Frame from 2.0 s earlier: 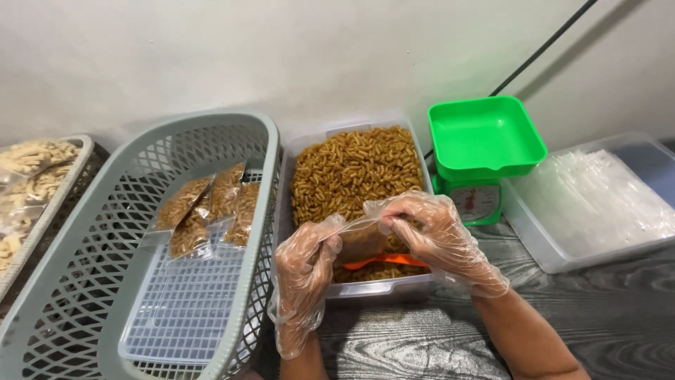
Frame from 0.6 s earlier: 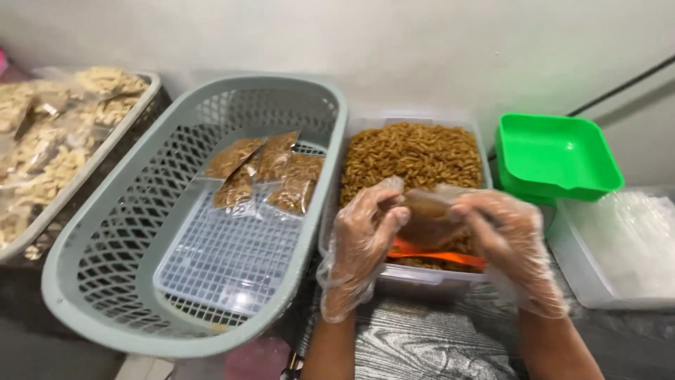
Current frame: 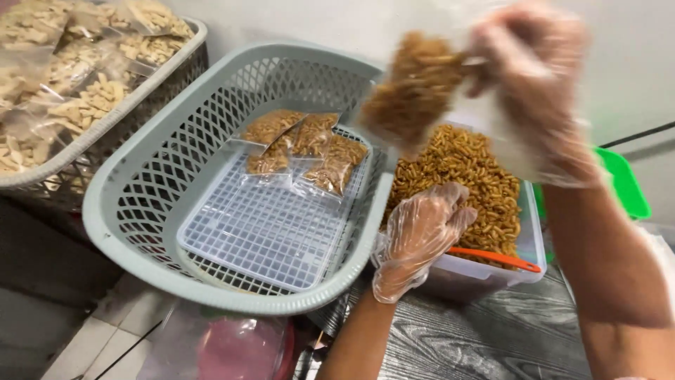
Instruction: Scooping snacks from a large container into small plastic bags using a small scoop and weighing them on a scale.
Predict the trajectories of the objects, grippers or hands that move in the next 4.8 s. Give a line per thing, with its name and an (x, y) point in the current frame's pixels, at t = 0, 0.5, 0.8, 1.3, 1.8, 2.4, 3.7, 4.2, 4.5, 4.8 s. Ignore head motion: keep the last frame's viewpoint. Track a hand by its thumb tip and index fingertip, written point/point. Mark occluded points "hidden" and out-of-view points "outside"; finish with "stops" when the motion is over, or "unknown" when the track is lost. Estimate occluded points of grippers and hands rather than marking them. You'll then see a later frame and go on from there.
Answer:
filled clear snack bag: (413, 93) (314, 141) (325, 139) stops
orange plastic scoop: (480, 254) (480, 254) (480, 254) (480, 254) (480, 254) (480, 254) (458, 249) (477, 221) (488, 204) (515, 164)
small clear zip bag: hidden hidden hidden hidden hidden (591, 199) (461, 195) (450, 199) stops
left hand: (468, 210)/(462, 198) (467, 217)/(452, 220) (479, 227)/(474, 201) (477, 226)/(475, 205) (481, 224)/(473, 206) (512, 250)/(497, 196) (504, 233)/(449, 148) (490, 236)/(441, 156) stops
right hand: (473, 37)/(470, 45) (339, 151)/(329, 138) (456, 171)/(455, 154) (659, 295)/(653, 283) outside outside (463, 261)/(468, 254) (456, 222)/(445, 226) (512, 215)/(501, 210) (541, 187)/(539, 183)

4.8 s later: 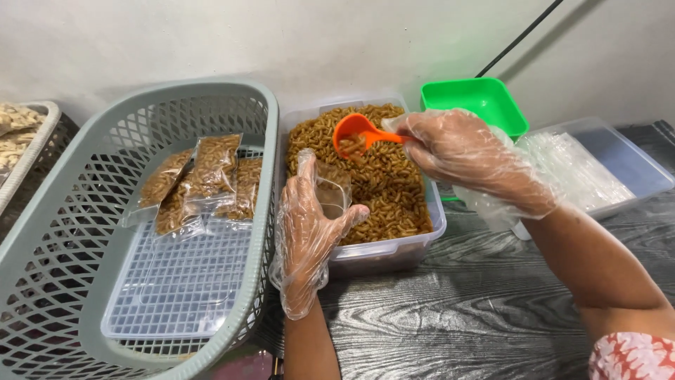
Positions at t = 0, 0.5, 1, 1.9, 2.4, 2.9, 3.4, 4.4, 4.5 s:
orange plastic scoop: (374, 135) (385, 154) (375, 207) (360, 205) (395, 185) (421, 162) (402, 160) (425, 173) (431, 155)
small clear zip bag: (331, 190) (330, 191) (331, 188) (331, 191) (343, 198) stops
left hand: (374, 213)/(310, 154) (375, 209)/(312, 153) (378, 214)/(309, 156) (369, 212)/(312, 154) (374, 224)/(324, 161) (380, 224)/(323, 161) (380, 221)/(326, 159) (379, 220)/(330, 162) (380, 221)/(333, 161)
right hand: (404, 148)/(404, 144) (415, 175)/(416, 158) (380, 202)/(378, 198) (358, 226)/(358, 227) (417, 181)/(414, 179) (441, 147)/(443, 146) (438, 200)/(437, 188) (433, 164)/(432, 164) (453, 156)/(455, 153)

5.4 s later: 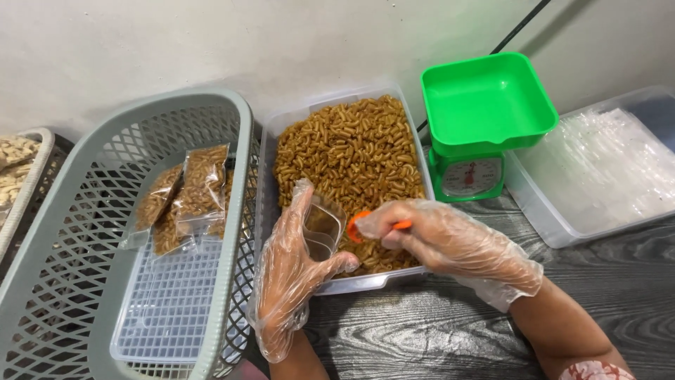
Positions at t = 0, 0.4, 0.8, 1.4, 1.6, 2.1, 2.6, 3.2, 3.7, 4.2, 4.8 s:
orange plastic scoop: (367, 220) (414, 192) (371, 203) (387, 224) (414, 208) (369, 206) (363, 225) (405, 192) (380, 186) (408, 213) (372, 200)
right hand: (387, 235)/(376, 232) (444, 188)/(445, 182) (427, 260)/(415, 249) (403, 226)/(398, 228) (429, 196)/(427, 196) (428, 256)/(418, 248) (385, 239)/(372, 235) (455, 211)/(444, 197) (412, 234)/(400, 222) (422, 202)/(417, 208) (444, 258)/(423, 247)

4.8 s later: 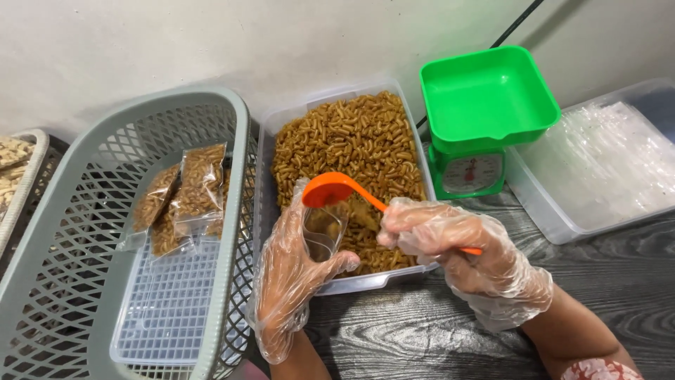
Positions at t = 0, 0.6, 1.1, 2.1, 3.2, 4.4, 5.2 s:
orange plastic scoop: (370, 198) (376, 215) (413, 191) (416, 202) (370, 220) (364, 210) (400, 188)
right hand: (445, 258)/(423, 247) (394, 227)/(385, 229) (467, 202)/(462, 189) (435, 185)/(433, 188) (389, 234)/(378, 231) (394, 228)/(377, 229) (474, 218)/(456, 213)

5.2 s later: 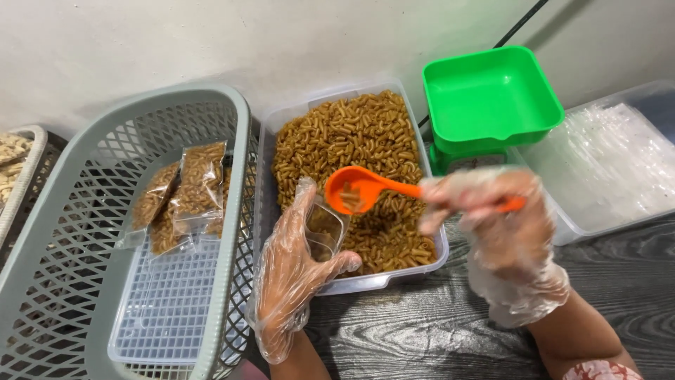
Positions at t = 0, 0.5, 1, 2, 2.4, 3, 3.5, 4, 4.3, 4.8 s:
orange plastic scoop: (402, 188) (378, 195) (421, 209) (379, 214) (418, 203) (370, 204) (359, 224) (418, 186) (369, 206) (358, 221)
right hand: (476, 219)/(459, 213) (411, 216)/(398, 215) (442, 184)/(440, 186) (399, 232)/(386, 230) (443, 182)/(439, 186) (436, 255)/(413, 245) (390, 230)/(376, 231) (478, 175)/(473, 172) (447, 256)/(424, 244) (396, 229)/(378, 232)

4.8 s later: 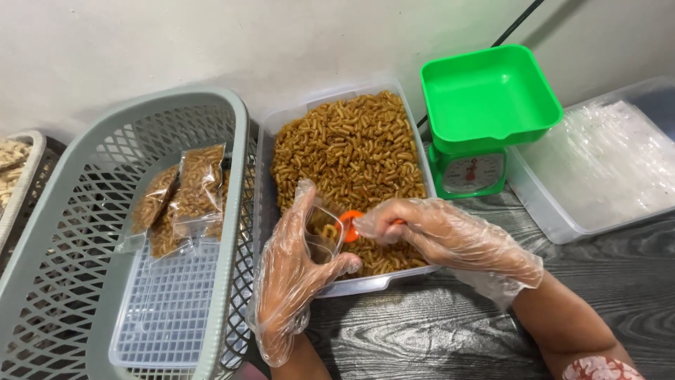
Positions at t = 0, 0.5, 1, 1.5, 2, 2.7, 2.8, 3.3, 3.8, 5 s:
orange plastic scoop: (358, 221) (418, 187) (378, 186) (363, 240) (414, 170) (363, 193) (350, 221) (411, 198) (364, 196) (387, 183)
left hand: (360, 257)/(310, 184) (359, 257)/(311, 183) (360, 256)/(312, 181) (356, 259)/(307, 184) (360, 257)/(308, 183) (353, 246)/(296, 180) (352, 246)/(294, 181) (352, 250)/(305, 183) (354, 248)/(301, 180) (356, 248)/(300, 178)
right hand: (395, 229)/(377, 232) (471, 166)/(468, 168) (444, 235)/(438, 243) (391, 231)/(382, 240) (476, 158)/(472, 157) (400, 215)/(385, 222) (385, 229)/(371, 238) (451, 165)/(445, 169) (451, 258)/(422, 245) (468, 216)/(448, 208)

